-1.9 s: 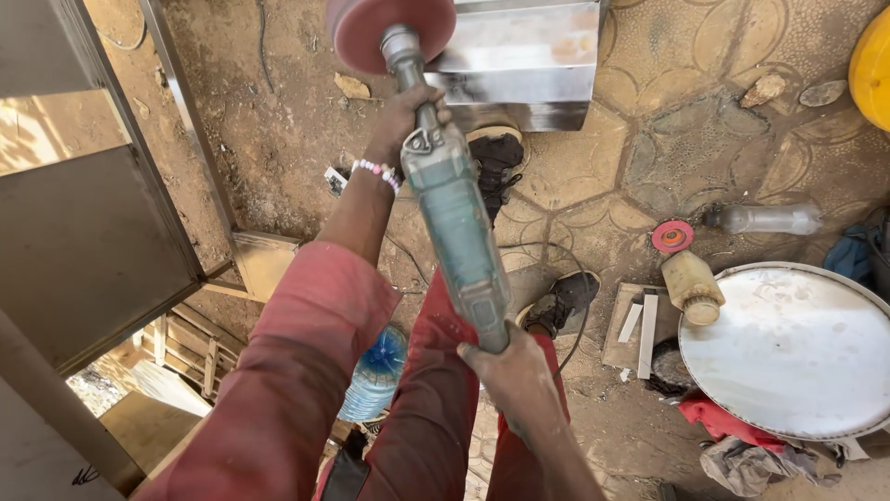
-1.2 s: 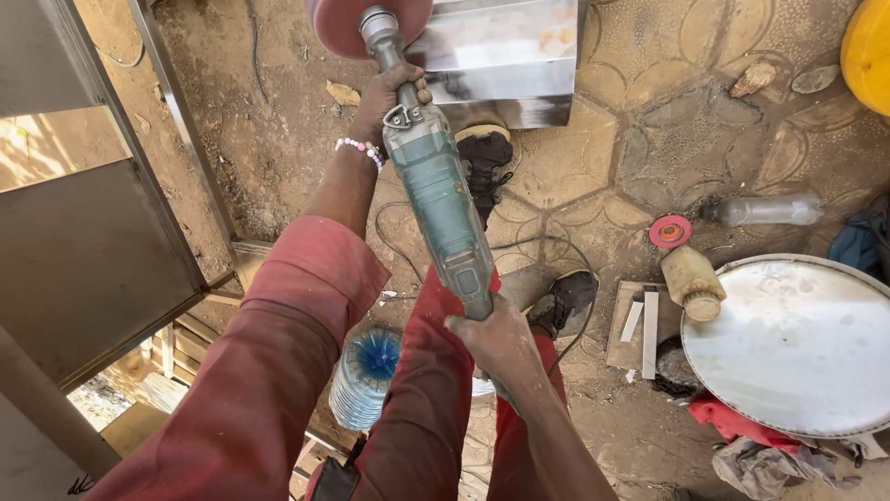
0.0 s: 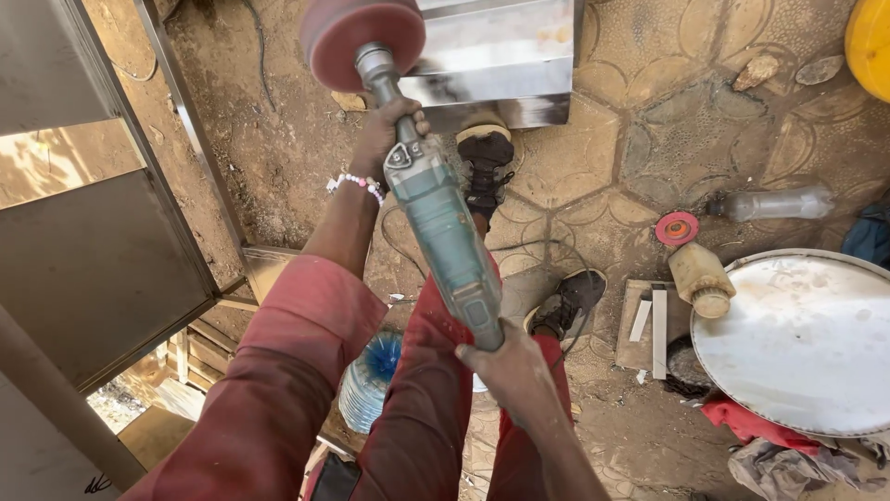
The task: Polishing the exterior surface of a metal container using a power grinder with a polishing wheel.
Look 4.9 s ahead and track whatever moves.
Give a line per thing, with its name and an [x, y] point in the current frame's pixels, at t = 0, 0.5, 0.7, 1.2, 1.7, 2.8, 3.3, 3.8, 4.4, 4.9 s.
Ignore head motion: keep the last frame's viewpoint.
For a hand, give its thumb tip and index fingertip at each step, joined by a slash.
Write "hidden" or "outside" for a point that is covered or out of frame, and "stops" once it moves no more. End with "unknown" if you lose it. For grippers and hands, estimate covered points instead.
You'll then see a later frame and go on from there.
teal power grinder with maroon polishing wheel: [426, 191] [501, 197] [578, 187] [436, 181] [534, 176] [467, 173] [519, 169] [407, 158] [519, 166] [393, 162]
left hand: [425, 104]/[419, 108] [511, 101]/[502, 103] [600, 90]/[593, 87] [444, 95]/[436, 94] [552, 83]/[551, 84] [484, 87]/[480, 86] [547, 79]/[545, 82] [419, 84]/[410, 83] [550, 74]/[546, 76] [402, 87]/[395, 86]
right hand: [462, 348]/[476, 341] [499, 368]/[515, 377] [536, 376]/[554, 400] [437, 348]/[452, 356] [500, 359]/[521, 383] [458, 349]/[480, 356] [475, 348]/[497, 371] [412, 325]/[428, 326] [466, 338]/[486, 358] [402, 322]/[419, 324]

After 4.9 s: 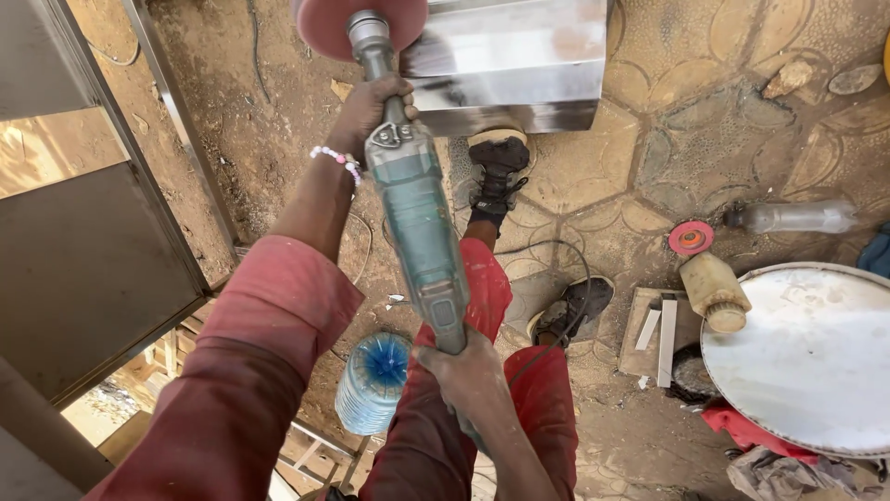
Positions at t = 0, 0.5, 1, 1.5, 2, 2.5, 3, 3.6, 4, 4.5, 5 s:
teal power grinder with maroon polishing wheel: [406, 174] [558, 177] [447, 178] [581, 183] [467, 175] [498, 174] [391, 175] [465, 167] [383, 167] [369, 163] [514, 157]
left hand: [414, 90]/[407, 89] [597, 80]/[591, 72] [466, 86]/[463, 82] [620, 83]/[611, 78] [490, 82]/[484, 77] [533, 84]/[527, 87] [408, 89]/[404, 86] [511, 79]/[507, 68] [418, 84]/[413, 82] [389, 99]/[391, 90] [551, 70]/[545, 70]
right hand: [417, 350]/[433, 348] [484, 353]/[502, 371] [438, 349]/[450, 346] [517, 358]/[534, 378] [452, 349]/[469, 351] [441, 351]/[462, 367] [383, 347]/[399, 344] [394, 341]/[412, 350] [350, 346]/[362, 343] [354, 346]/[366, 334] [458, 348]/[478, 355]

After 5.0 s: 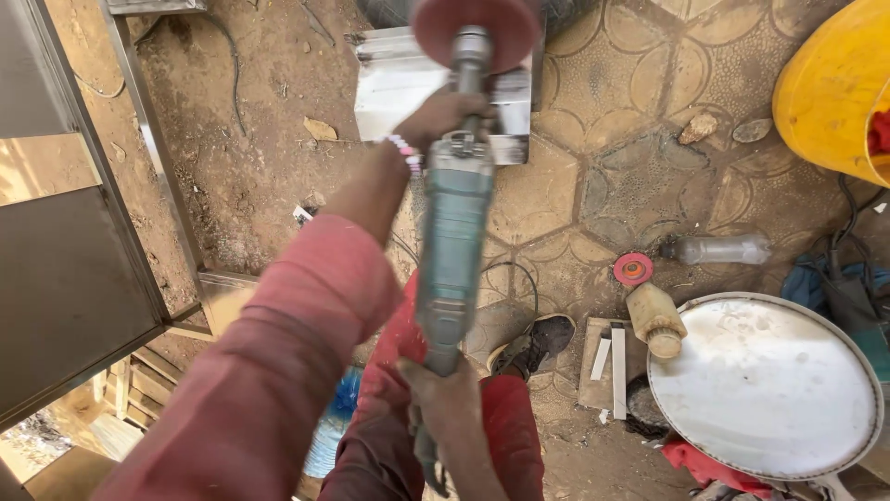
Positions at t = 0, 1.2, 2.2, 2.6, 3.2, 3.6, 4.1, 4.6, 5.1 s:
teal power grinder with maroon polishing wheel: [459, 185] [466, 206] [482, 213] [465, 222] [479, 219] [463, 226] [437, 223] [438, 233] [406, 238]
left hand: [495, 113]/[491, 113] [489, 134]/[490, 133] [510, 130]/[503, 126] [495, 139]/[488, 129] [505, 133]/[500, 132] [490, 143]/[489, 131] [459, 140]/[456, 135] [464, 148]/[459, 138] [418, 156]/[413, 157]
right hand: [399, 363]/[419, 370] [417, 385]/[438, 407] [428, 391]/[454, 407] [423, 398]/[440, 408] [437, 398]/[456, 404] [429, 405]/[445, 404] [414, 399]/[434, 402] [412, 412]/[434, 404] [403, 421]/[420, 422]

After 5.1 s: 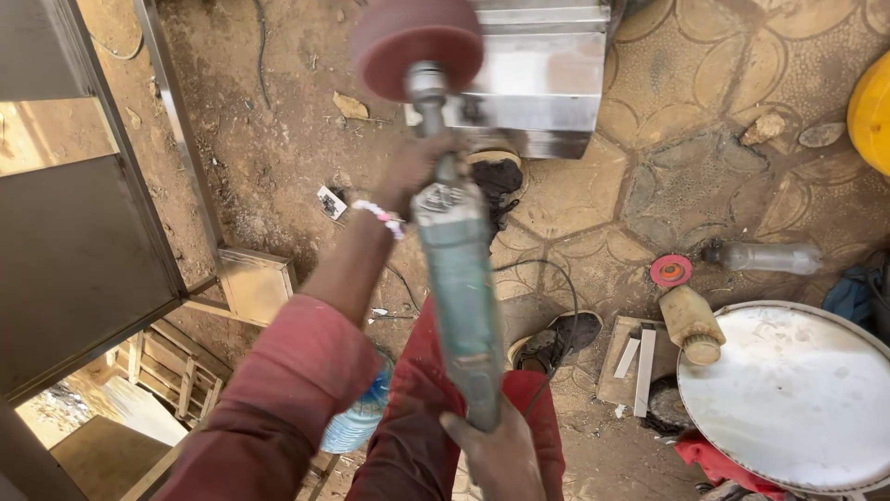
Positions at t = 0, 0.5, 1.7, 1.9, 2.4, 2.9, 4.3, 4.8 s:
teal power grinder with maroon polishing wheel: [453, 232] [505, 243] [575, 325] [558, 338] [517, 316] [470, 305] [483, 303] [486, 296]
faceted stainless steel container: [512, 81] [512, 81] [512, 81] [512, 81] [512, 81] [513, 100] [570, 91] [559, 95]
left hand: [468, 145]/[462, 146] [534, 154]/[526, 144] [580, 260]/[577, 257] [537, 274]/[532, 279] [462, 251]/[461, 255] [423, 250]/[415, 241] [443, 249]/[439, 249] [444, 241]/[439, 239]
right hand: [446, 418]/[460, 419] [464, 424]/[484, 432] [582, 460]/[596, 434] [606, 473]/[614, 422] [574, 144]/[592, 136] [484, 36]/[513, 21] [641, 64]/[643, 48] [680, 112]/[658, 125]

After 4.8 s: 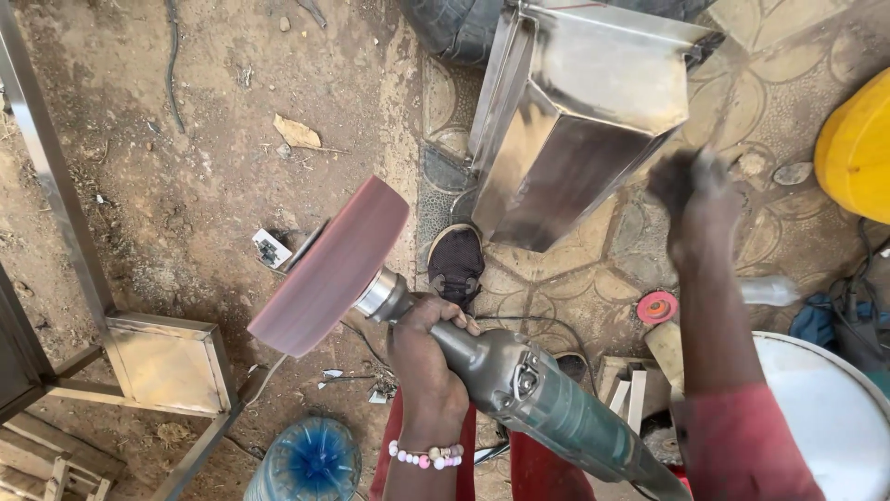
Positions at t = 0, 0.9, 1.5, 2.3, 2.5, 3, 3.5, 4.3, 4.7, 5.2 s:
teal power grinder with maroon polishing wheel: [517, 383] outside [689, 446] [599, 320] [573, 333] [691, 347] [671, 338] [586, 342] [597, 319] [694, 373]
left hand: [453, 311]/[446, 309] [479, 436]/[472, 439] [695, 296]/[679, 279] [619, 190]/[599, 164] [584, 198]/[567, 186] [696, 216]/[678, 184] [680, 207]/[667, 195] [586, 194]/[573, 182] [609, 183]/[594, 169] [717, 236]/[708, 236]
right hand: [701, 151]/[674, 164] outside outside outside outside outside outside outside outside outside

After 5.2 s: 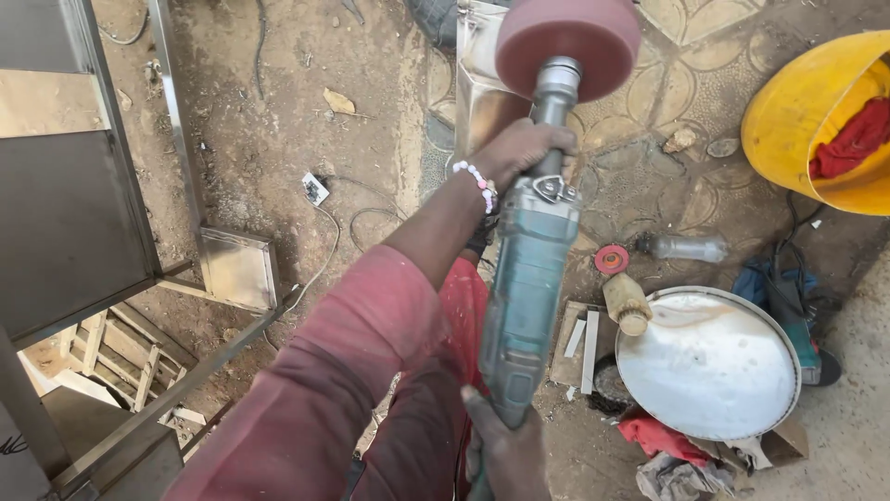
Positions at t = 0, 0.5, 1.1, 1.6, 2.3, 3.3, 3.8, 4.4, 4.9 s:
teal power grinder with maroon polishing wheel: [537, 224] [440, 211] [555, 230] [498, 305] [486, 477] outside outside outside [457, 480]
left hand: [573, 150]/[567, 150] [465, 137]/[456, 129] [581, 152]/[575, 143] [484, 211]/[472, 206] outside outside [233, 496]/outside [290, 474]/[274, 485] [350, 429]/[332, 438]
right hand: [463, 389]/[476, 426] [418, 375]/[435, 377] [507, 389]/[518, 425] [526, 457]/[545, 430] outside outside outside outside outside

